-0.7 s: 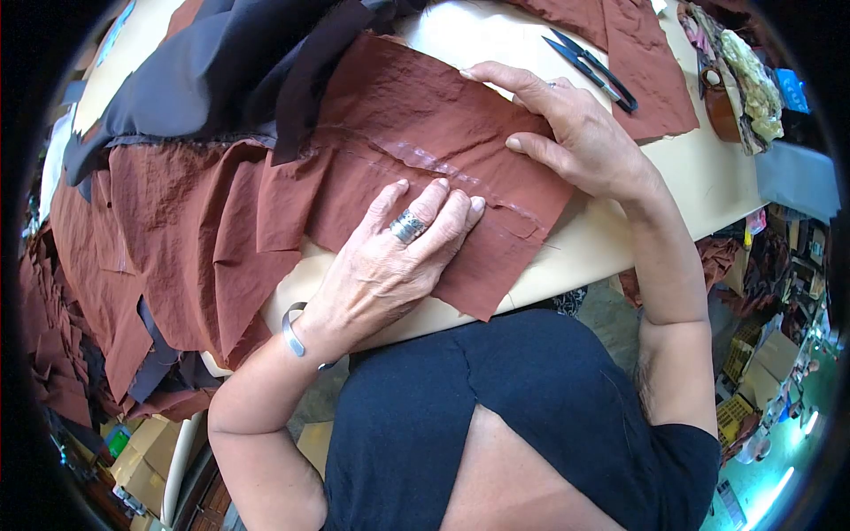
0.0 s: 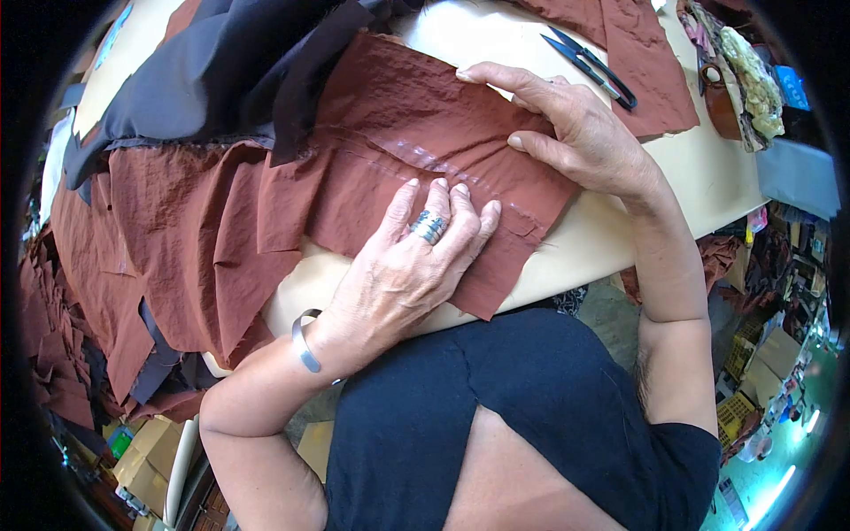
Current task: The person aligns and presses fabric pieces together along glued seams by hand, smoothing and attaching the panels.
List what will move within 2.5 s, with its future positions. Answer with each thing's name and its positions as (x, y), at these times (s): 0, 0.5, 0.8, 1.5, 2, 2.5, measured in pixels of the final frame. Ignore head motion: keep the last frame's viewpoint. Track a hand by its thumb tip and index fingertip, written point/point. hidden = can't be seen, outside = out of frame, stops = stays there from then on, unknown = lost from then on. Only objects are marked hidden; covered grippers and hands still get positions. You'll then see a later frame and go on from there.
left hand: (442, 255)/(494, 205) (457, 268)/(505, 220) (421, 251)/(445, 198) (429, 245)/(476, 195) (399, 243)/(421, 189) (398, 245)/(420, 185)
right hand: (515, 132)/(468, 69) (515, 138)/(462, 75) (500, 120)/(444, 54) (487, 113)/(439, 60) (463, 103)/(410, 43) (462, 102)/(411, 41)

